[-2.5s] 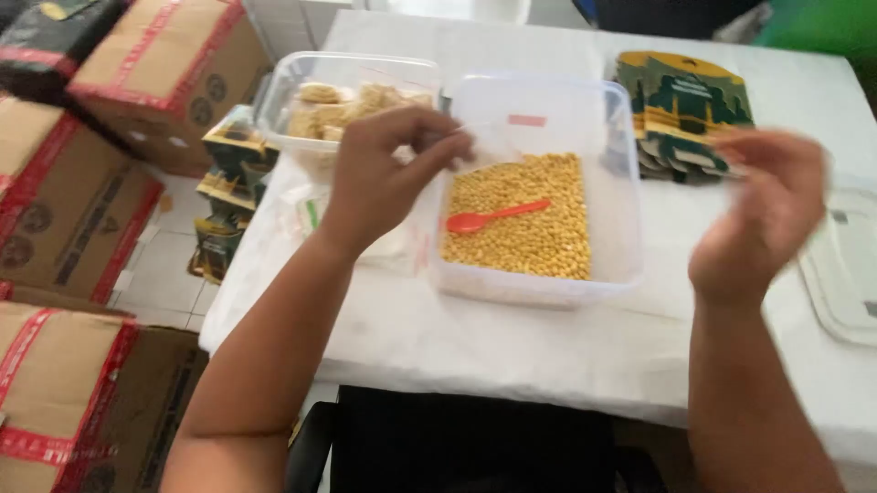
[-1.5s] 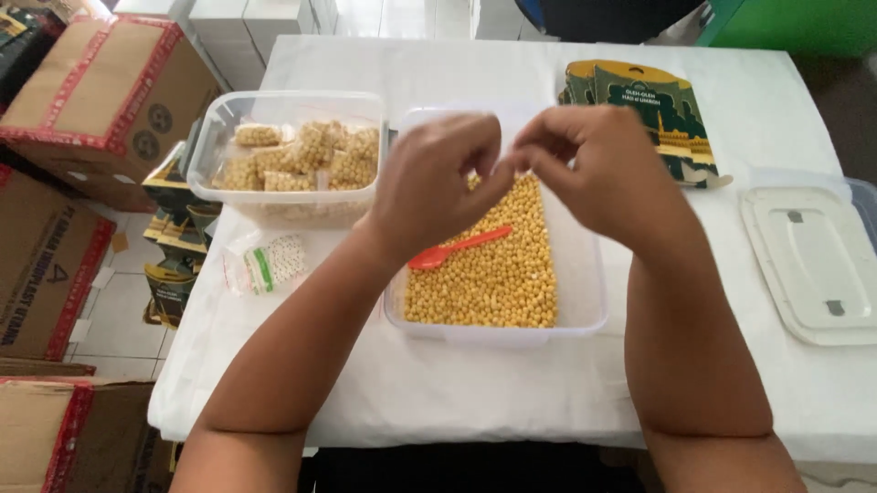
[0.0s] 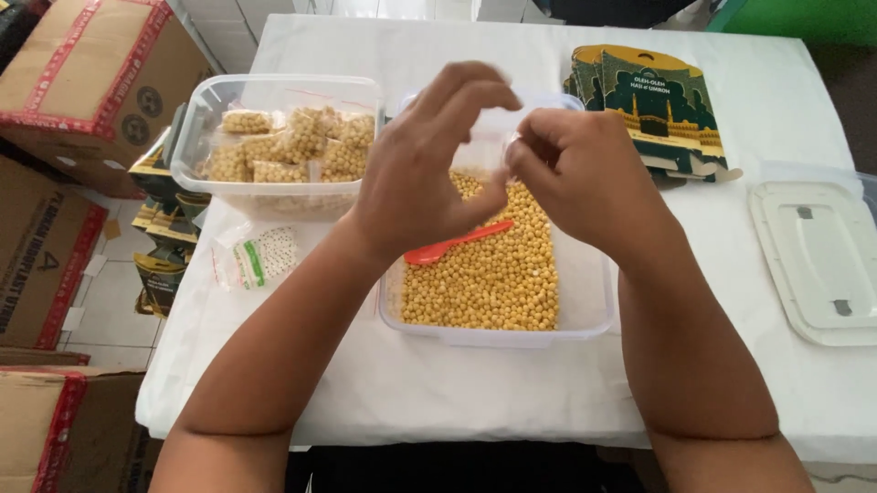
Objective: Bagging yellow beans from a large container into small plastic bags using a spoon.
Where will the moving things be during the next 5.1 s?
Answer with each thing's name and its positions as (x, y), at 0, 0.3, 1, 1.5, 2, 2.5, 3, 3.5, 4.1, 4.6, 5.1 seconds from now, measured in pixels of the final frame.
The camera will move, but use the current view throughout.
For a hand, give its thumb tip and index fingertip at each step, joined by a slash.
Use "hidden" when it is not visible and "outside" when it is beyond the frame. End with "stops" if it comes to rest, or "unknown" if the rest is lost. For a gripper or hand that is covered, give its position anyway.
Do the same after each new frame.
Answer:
red plastic spoon: (452, 245) (452, 245) (452, 245) (447, 243) (460, 264) (482, 267) (591, 157) (564, 156) (584, 140) (492, 293) (515, 246)
small clear zip bag: (504, 148) (500, 149) (481, 138) (473, 136) (477, 136) (479, 142) (490, 160) (490, 170) (493, 167) (482, 123) (487, 140)
left hand: (505, 169)/(511, 112) (528, 181)/(518, 124) (500, 164)/(492, 122) (500, 167)/(486, 112) (504, 168)/(494, 112) (505, 165)/(497, 122) (519, 189)/(507, 145) (523, 201)/(519, 149) (520, 194)/(504, 153) (499, 141)/(482, 105) (516, 159)/(490, 124)
right hand: (516, 147)/(537, 175) (509, 149)/(519, 162) (506, 216)/(527, 233) (470, 236)/(471, 248) (492, 242)/(486, 259) (505, 250)/(505, 267) (617, 157)/(613, 156) (592, 154)/(595, 153) (622, 143)/(631, 154) (529, 268)/(522, 289) (534, 235)/(537, 245)

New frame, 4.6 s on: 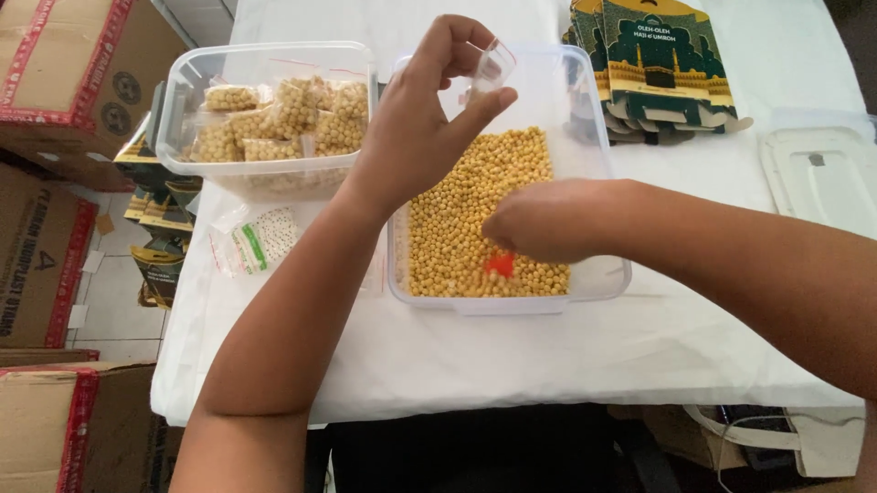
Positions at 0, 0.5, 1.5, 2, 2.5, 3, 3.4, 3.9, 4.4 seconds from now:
red plastic spoon: (503, 259) (527, 207) (586, 83) (476, 227) (481, 248) (608, 120) (608, 84) (599, 88) (545, 173)
small clear zip bag: (486, 74) (493, 93) (499, 119) (485, 83) (483, 64) (496, 112) (500, 118) (500, 121) (493, 82)
left hand: (506, 93)/(486, 53) (525, 112)/(496, 75) (532, 151)/(509, 100) (508, 78)/(478, 57) (504, 75)/(483, 46) (530, 137)/(504, 91) (536, 148)/(511, 92) (533, 153)/(510, 99) (518, 76)/(487, 62)
right hand: (539, 231)/(533, 253) (545, 194)/(549, 206) (620, 69)/(620, 64) (509, 219)/(496, 222) (506, 236)/(517, 249) (624, 120)/(634, 125) (637, 78)/(631, 87) (627, 80)/(627, 80) (582, 157)/(566, 176)

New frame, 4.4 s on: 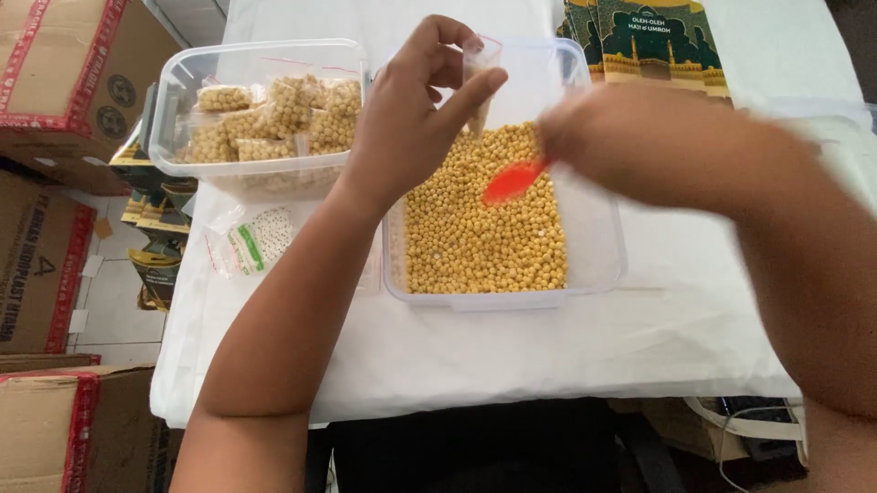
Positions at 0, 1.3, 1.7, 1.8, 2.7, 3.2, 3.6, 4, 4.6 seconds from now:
red plastic spoon: (532, 170) (605, 73) (568, 77) (573, 72) (485, 244) stops
small clear zip bag: (478, 79) (490, 112) (487, 113) (485, 110) (484, 90) (498, 89) (493, 85) (501, 88) (500, 102)
left hand: (502, 73)/(472, 60) (525, 142)/(490, 89) (527, 142)/(489, 90) (522, 138)/(488, 89) (524, 127)/(472, 72) (484, 66)/(474, 72) (477, 61)/(468, 74) (478, 65)/(471, 72) (487, 75)/(468, 84)
right hand: (571, 153)/(556, 173) (636, 65)/(629, 65) (604, 51)/(621, 69) (598, 36)/(634, 60) (513, 77)/(515, 84) (512, 62)/(522, 70) (517, 62)/(527, 69) (517, 63)/(520, 67) (494, 77)/(504, 79)

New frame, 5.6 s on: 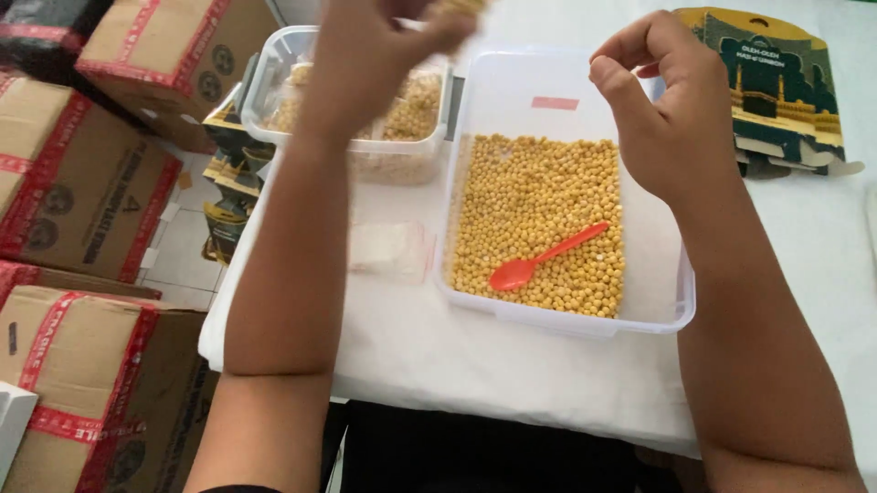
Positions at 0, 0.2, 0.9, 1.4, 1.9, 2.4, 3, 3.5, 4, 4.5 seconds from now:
small clear zip bag: (462, 7) (328, 31) (308, 80) stops
small clear zip bag: hidden hidden hidden hidden hidden hidden (375, 265) (437, 136) (557, 98) (583, 98)
left hand: (477, 20)/outside (340, 13)/(313, 19) (383, 264)/(390, 237) (377, 268)/(380, 272) (367, 252)/(362, 238) (379, 265)/(378, 268) (379, 281)/(375, 265) (474, 144)/(459, 138) (554, 108)/(532, 127) (609, 98)/(549, 115)
right hand: (603, 63)/(602, 68) (596, 73)/(598, 77) (593, 65)/(595, 77) (592, 64)/(601, 67) (572, 82)/(597, 91) (562, 90)/(586, 96) (555, 98)/(582, 106) (534, 174)/(537, 121) (581, 105)/(582, 115) (572, 101)/(592, 110)

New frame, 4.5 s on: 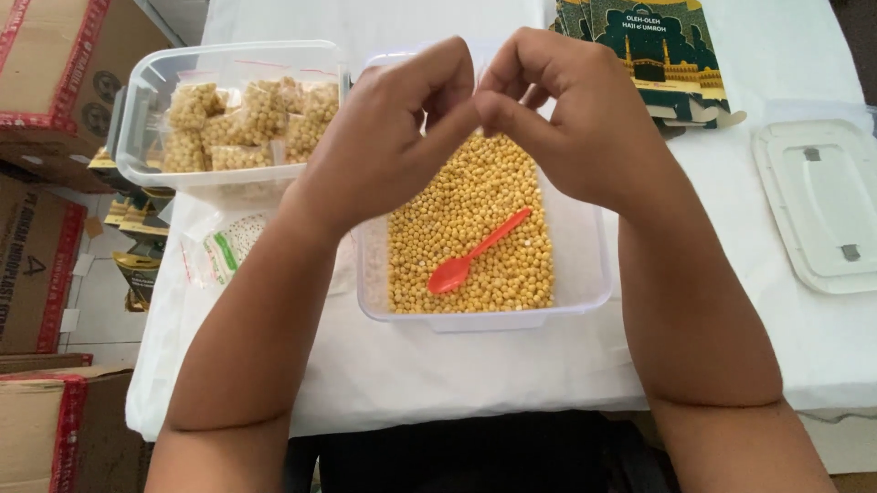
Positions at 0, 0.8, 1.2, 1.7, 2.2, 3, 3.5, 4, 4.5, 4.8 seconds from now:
red plastic spoon: (474, 253) (474, 253) (474, 253) (474, 253) (474, 253) (474, 253) (472, 239) (476, 275) (559, 161) (587, 98)
small clear zip bag: (476, 99) (481, 109) (487, 107) (498, 103) (496, 101) (450, 81) (450, 90) (455, 96) (468, 137) (474, 141)
left hand: (498, 97)/(444, 121) (473, 110)/(455, 123) (484, 123)/(457, 134) (517, 111)/(508, 64) (520, 124)/(508, 62) (477, 95)/(462, 52) (485, 107)/(468, 58) (491, 118)/(471, 68) (486, 156)/(478, 123) (506, 169)/(487, 123)
right hand: (467, 101)/(489, 107) (492, 114)/(499, 126) (494, 106)/(497, 115) (492, 87)/(509, 101) (498, 91)/(503, 115) (501, 192)/(525, 215) (498, 223)/(505, 232) (496, 255)/(507, 274) (575, 153)/(596, 163) (605, 89)/(616, 85)

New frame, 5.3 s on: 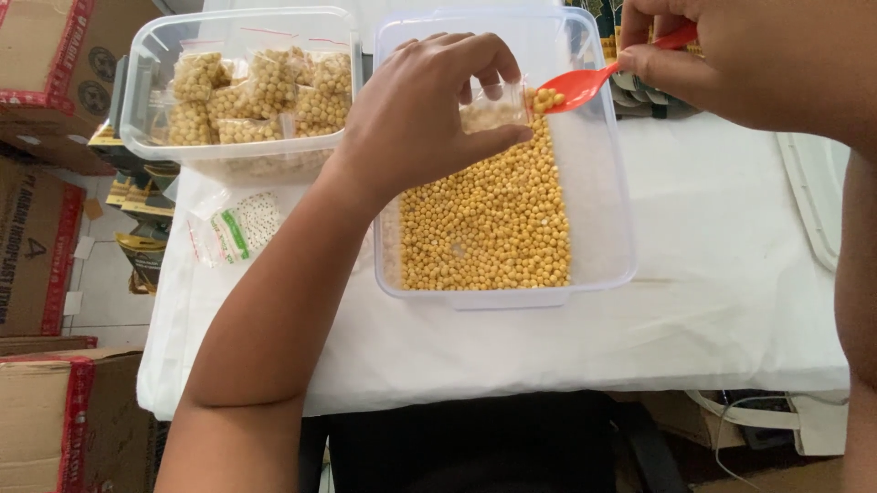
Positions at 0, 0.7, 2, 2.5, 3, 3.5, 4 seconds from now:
red plastic spoon: (606, 73) (539, 172) (626, 55) (601, 62) (496, 202) (486, 268) (485, 272)
small clear zip bag: (496, 108) (480, 49) (498, 96) (496, 100) (491, 65) (494, 64) (486, 73)
left hand: (529, 132)/(509, 87) (517, 63)/(485, 35) (540, 132)/(515, 74) (538, 137)/(508, 76) (528, 93)/(489, 47) (526, 87)/(493, 47) (525, 97)/(492, 51)
right hand: (625, 62)/(644, 66) (580, 150)/(569, 159) (651, 42)/(663, 42) (625, 39)/(652, 45) (534, 196)/(520, 195) (526, 250)/(525, 267) (523, 251)/(527, 267)

